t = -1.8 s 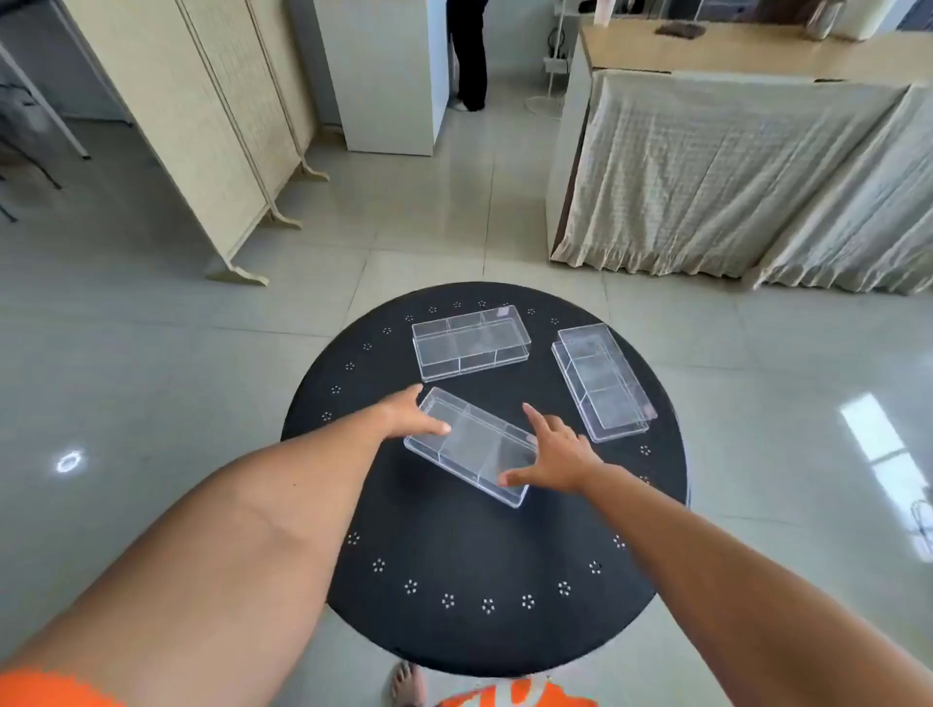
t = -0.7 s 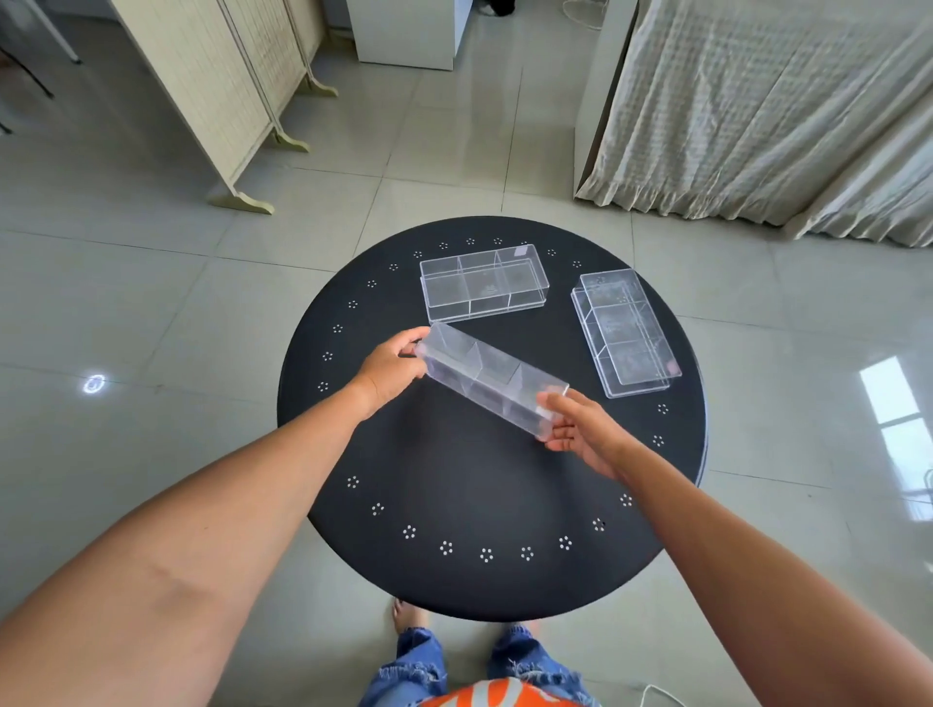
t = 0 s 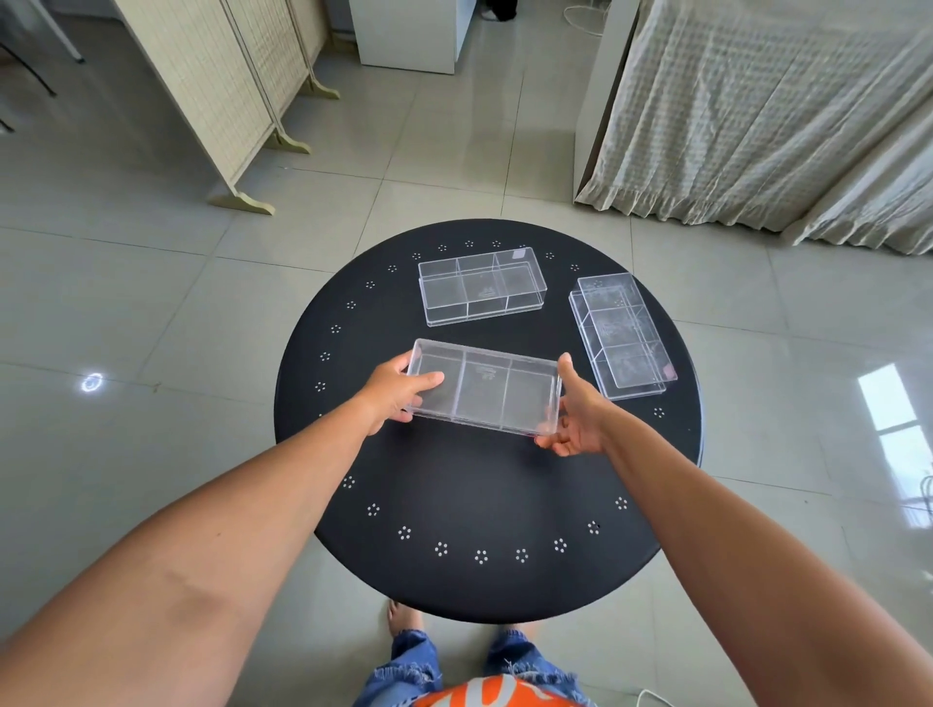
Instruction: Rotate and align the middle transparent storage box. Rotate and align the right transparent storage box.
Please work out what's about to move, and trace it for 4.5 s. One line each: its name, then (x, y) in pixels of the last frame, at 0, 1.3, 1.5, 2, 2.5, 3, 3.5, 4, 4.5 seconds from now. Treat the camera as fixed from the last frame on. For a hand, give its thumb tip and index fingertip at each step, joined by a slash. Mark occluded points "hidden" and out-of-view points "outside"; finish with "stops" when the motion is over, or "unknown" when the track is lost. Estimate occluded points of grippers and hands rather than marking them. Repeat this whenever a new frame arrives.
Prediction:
clear plastic compartment box: (622, 334) (622, 334) (622, 334) (622, 334) (622, 334) (625, 330) (651, 314) (631, 319) (611, 334)
left hand: (443, 375)/(427, 353) (434, 393)/(428, 387) (434, 395)/(424, 383) (453, 333)/(459, 316) (576, 313)/(564, 283) (614, 277)/(587, 268) (594, 276)/(605, 255) (588, 306)/(577, 285) (578, 322)/(549, 319)
right hand: (561, 357)/(534, 412) (536, 392)/(534, 417) (538, 393)/(537, 419) (593, 397)/(586, 408) (599, 392)/(689, 366) (604, 385)/(675, 352) (713, 323)/(701, 333) (728, 298)/(686, 339) (676, 343)/(673, 351)

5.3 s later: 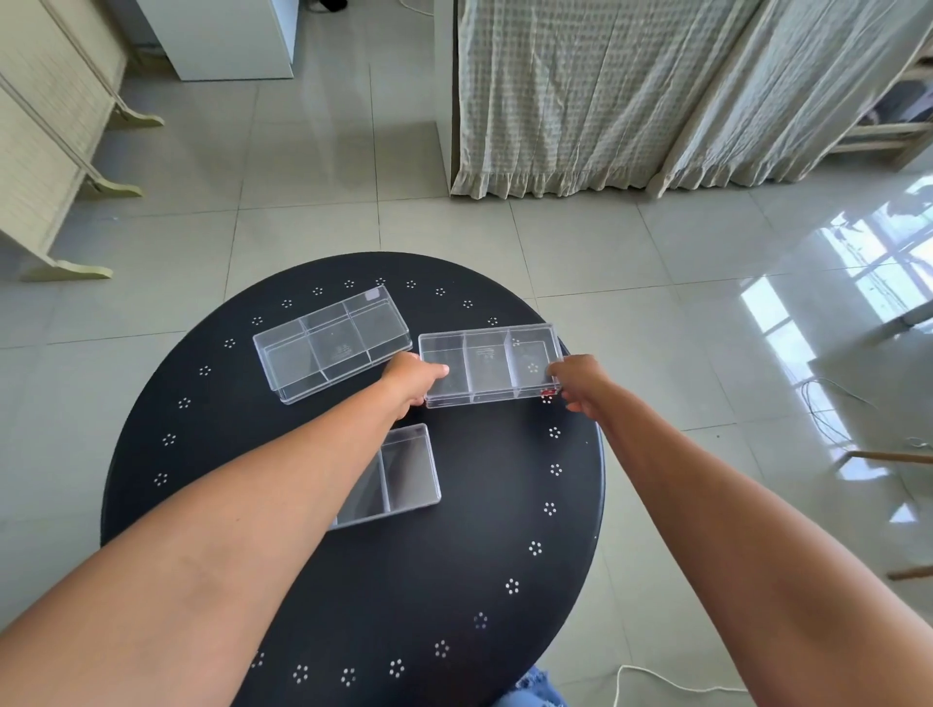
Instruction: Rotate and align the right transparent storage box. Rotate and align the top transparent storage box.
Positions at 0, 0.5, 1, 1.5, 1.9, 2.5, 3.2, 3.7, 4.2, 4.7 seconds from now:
clear plastic compartment box: (332, 344) (332, 344) (332, 344) (327, 331) (312, 318) (303, 312) (316, 316) (325, 317) (320, 317) (320, 323)
left hand: (445, 368)/(429, 365) (354, 353)/(358, 335) (304, 406)/(242, 322) (292, 377)/(244, 312) (260, 329)/(254, 307) (244, 330)/(248, 319) (259, 331)/(255, 338) (266, 330)/(273, 330) (255, 342)/(231, 339) (268, 457)/(261, 436)
right hand: (553, 376)/(551, 376) (473, 322)/(484, 290) (387, 358)/(402, 285) (375, 346)/(384, 283) (375, 329)/(359, 273) (343, 296)/(364, 270) (391, 307)/(378, 296) (372, 307)/(376, 304) (381, 303)/(372, 301) (414, 408)/(400, 398)

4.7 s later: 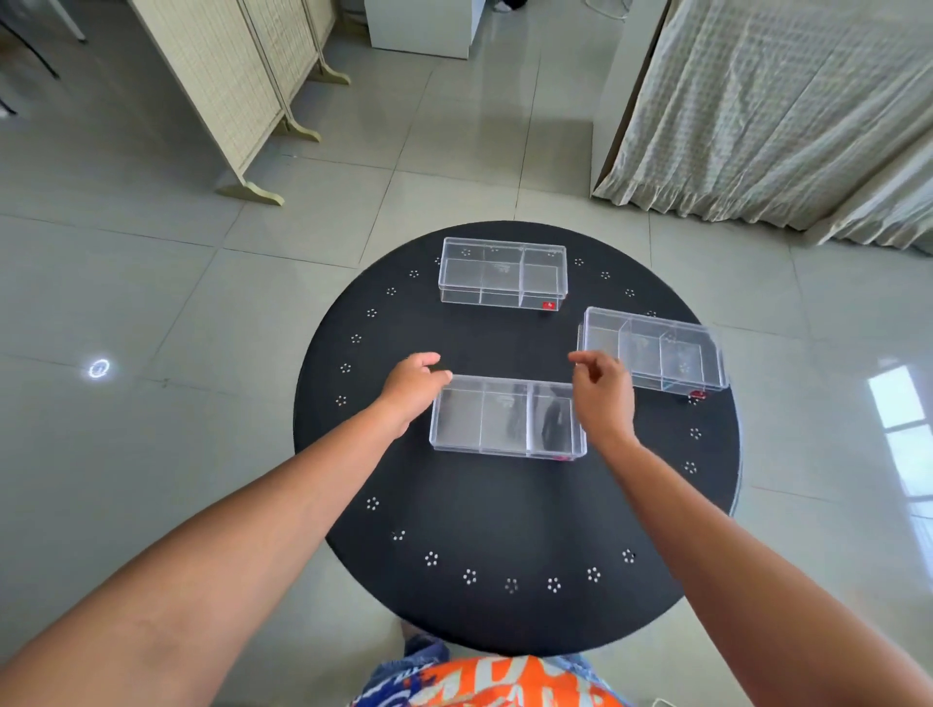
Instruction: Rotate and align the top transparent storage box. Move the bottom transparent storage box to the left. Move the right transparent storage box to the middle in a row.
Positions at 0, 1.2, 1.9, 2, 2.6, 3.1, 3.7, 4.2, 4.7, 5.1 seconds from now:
clear plastic compartment box: (509, 417) (382, 433) (369, 446) (368, 446) (369, 434) stops
clear plastic compartment box: (652, 353) (652, 353) (652, 353) (652, 353) (652, 353) (652, 353) (650, 353) (640, 357) (495, 340) (399, 341)
left hand: (449, 374)/(439, 357) (318, 429)/(326, 407) (311, 440)/(322, 419) (313, 440)/(323, 419) (308, 411)/(307, 384) (462, 362)/(478, 348) (610, 342)/(576, 328) (595, 345)/(588, 329) (430, 338)/(427, 313) (331, 342)/(320, 324)
right hand: (584, 370)/(571, 358) (460, 451)/(443, 433) (447, 460)/(438, 437) (447, 459)/(438, 437) (477, 434)/(488, 417) (622, 398)/(607, 381) (715, 365)/(704, 368) (706, 387)/(696, 391) (567, 374)/(546, 366) (459, 357)/(444, 361)

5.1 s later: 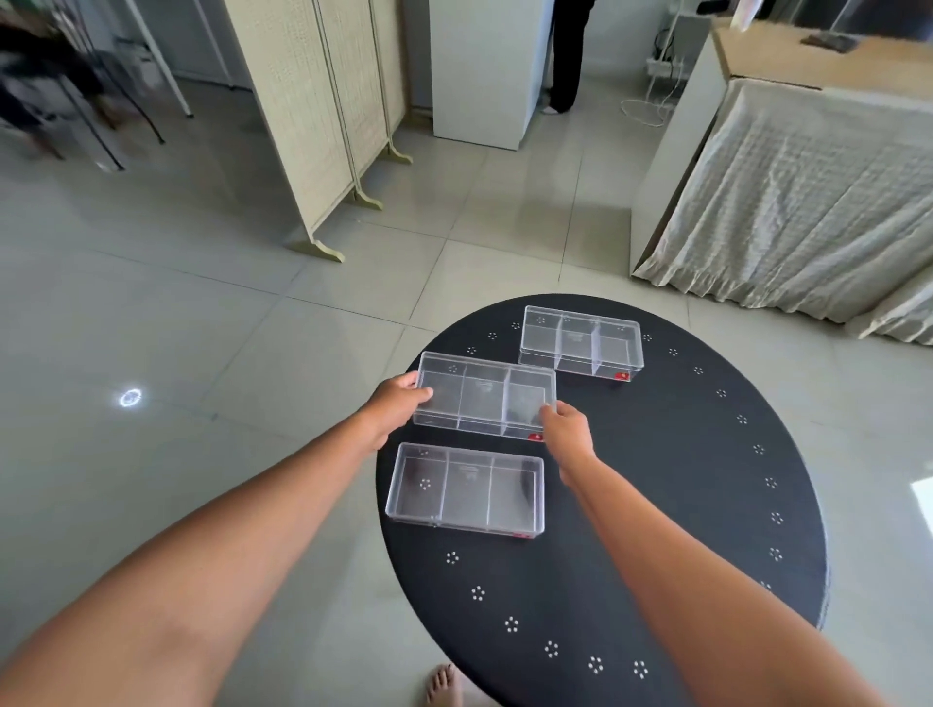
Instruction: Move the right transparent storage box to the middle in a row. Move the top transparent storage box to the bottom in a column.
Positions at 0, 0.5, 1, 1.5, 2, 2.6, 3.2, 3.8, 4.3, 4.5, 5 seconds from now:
clear plastic compartment box: (485, 396) (475, 415) (474, 416) (475, 415) (476, 415) (475, 415) (474, 425) stops
clear plastic compartment box: (580, 343) (580, 343) (580, 343) (580, 343) (580, 343) (580, 343) (580, 343) (579, 340) (578, 340) (559, 330) (484, 339)
left hand: (431, 392)/(415, 374) (416, 400)/(411, 396) (396, 404)/(404, 424) (401, 401)/(407, 422) (401, 400)/(407, 419) (396, 397)/(403, 409) (451, 349)/(458, 337) (544, 317)/(518, 310) (540, 324)/(537, 328) (515, 313)/(514, 313) (431, 331)/(426, 324)
right hand: (548, 416)/(533, 419) (537, 426)/(525, 438) (551, 419)/(521, 444) (549, 420)/(521, 445) (547, 420)/(517, 440) (549, 418)/(517, 442) (614, 396)/(605, 389) (646, 342)/(660, 341) (629, 344)/(618, 347) (614, 339)/(601, 337) (540, 341)/(528, 345)

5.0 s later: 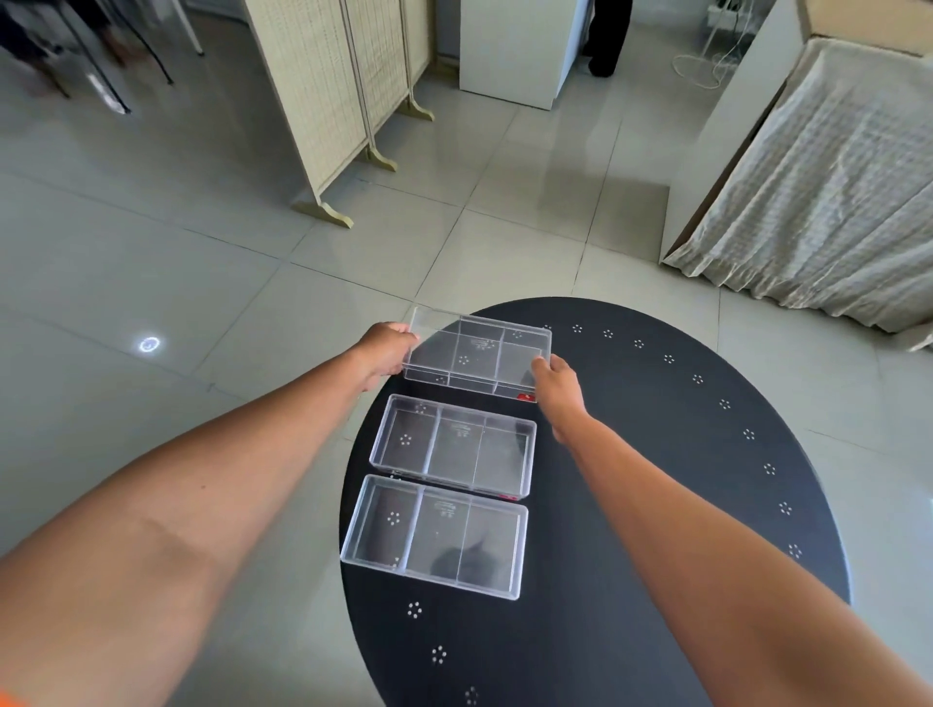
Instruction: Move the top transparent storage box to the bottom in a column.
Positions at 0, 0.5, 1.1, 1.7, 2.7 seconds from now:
clear plastic compartment box: (477, 354) (470, 373) stops
left hand: (414, 342)/(412, 331) (409, 352)/(407, 349) (390, 347)/(410, 378) (395, 342)/(398, 360) (402, 345)/(404, 359)
right hand: (540, 364)/(527, 365) (532, 374)/(520, 387) (554, 367)/(515, 391) (547, 369)/(516, 390) (544, 368)/(531, 392)

